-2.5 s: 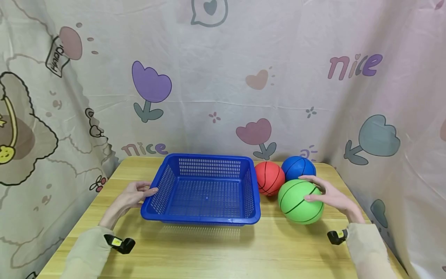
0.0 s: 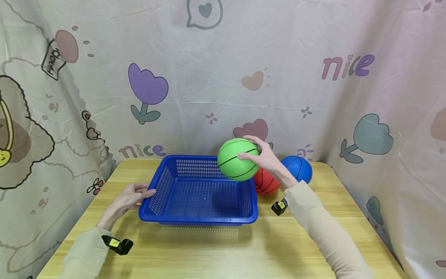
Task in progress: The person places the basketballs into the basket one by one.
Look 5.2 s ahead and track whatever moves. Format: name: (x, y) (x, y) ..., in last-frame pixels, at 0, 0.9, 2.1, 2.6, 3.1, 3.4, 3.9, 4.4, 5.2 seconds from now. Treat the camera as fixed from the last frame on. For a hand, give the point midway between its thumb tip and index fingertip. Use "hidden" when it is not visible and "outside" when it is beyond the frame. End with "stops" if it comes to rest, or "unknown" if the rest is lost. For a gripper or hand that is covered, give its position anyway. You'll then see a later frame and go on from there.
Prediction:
green basketball: (238, 160) (202, 166) (184, 182) (184, 182) (182, 179) stops
right hand: (236, 146) (200, 153) (180, 169) stops

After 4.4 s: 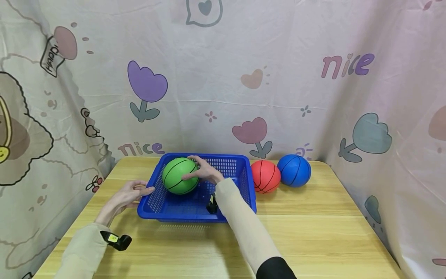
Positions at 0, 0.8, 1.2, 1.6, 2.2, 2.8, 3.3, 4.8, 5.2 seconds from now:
red basketball: (265, 177) (265, 177) (265, 177) (265, 177) (265, 177) (265, 179) (268, 185) (270, 192) (271, 192)
right hand: (179, 168) (179, 168) (186, 160) (216, 149) (262, 161) (262, 168) (266, 173) (267, 184) (269, 182)

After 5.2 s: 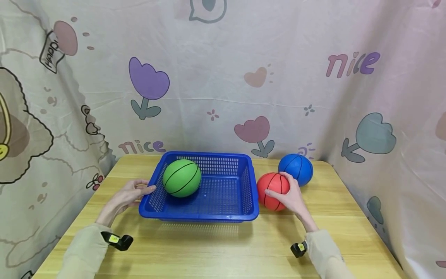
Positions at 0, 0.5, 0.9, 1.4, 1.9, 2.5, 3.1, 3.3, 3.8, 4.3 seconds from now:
red basketball: (274, 191) (277, 183) (275, 174) (250, 175) (227, 185) (215, 193) (212, 195) (210, 195) stops
right hand: (272, 182) (278, 172) (276, 164) (249, 165) (224, 174) (210, 182) (208, 185) stops

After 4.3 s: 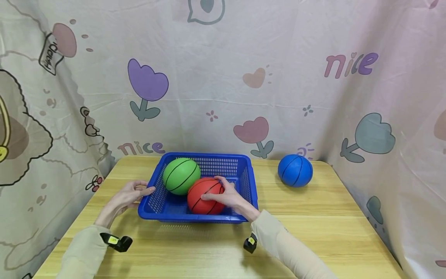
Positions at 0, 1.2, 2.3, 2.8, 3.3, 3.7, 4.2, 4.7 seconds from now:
right hand: (204, 187) (202, 189) (202, 190) (204, 187) (267, 153) (299, 157) (297, 160) (302, 162)

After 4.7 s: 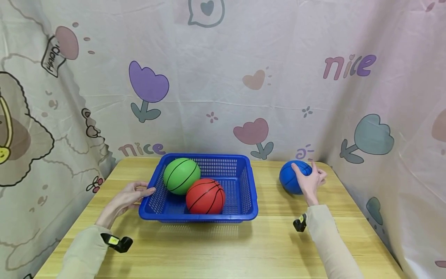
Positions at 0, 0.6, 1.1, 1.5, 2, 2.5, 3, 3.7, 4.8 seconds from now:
blue basketball: (297, 177) (298, 178) (297, 177) (296, 175) (282, 167) (266, 161) (252, 157) (236, 162) (231, 166)

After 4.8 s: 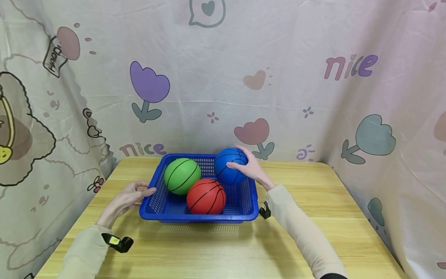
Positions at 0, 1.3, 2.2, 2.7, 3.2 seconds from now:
blue basketball: (231, 167) (229, 171) (229, 174) stops
right hand: (227, 155) (225, 161) (225, 165) stops

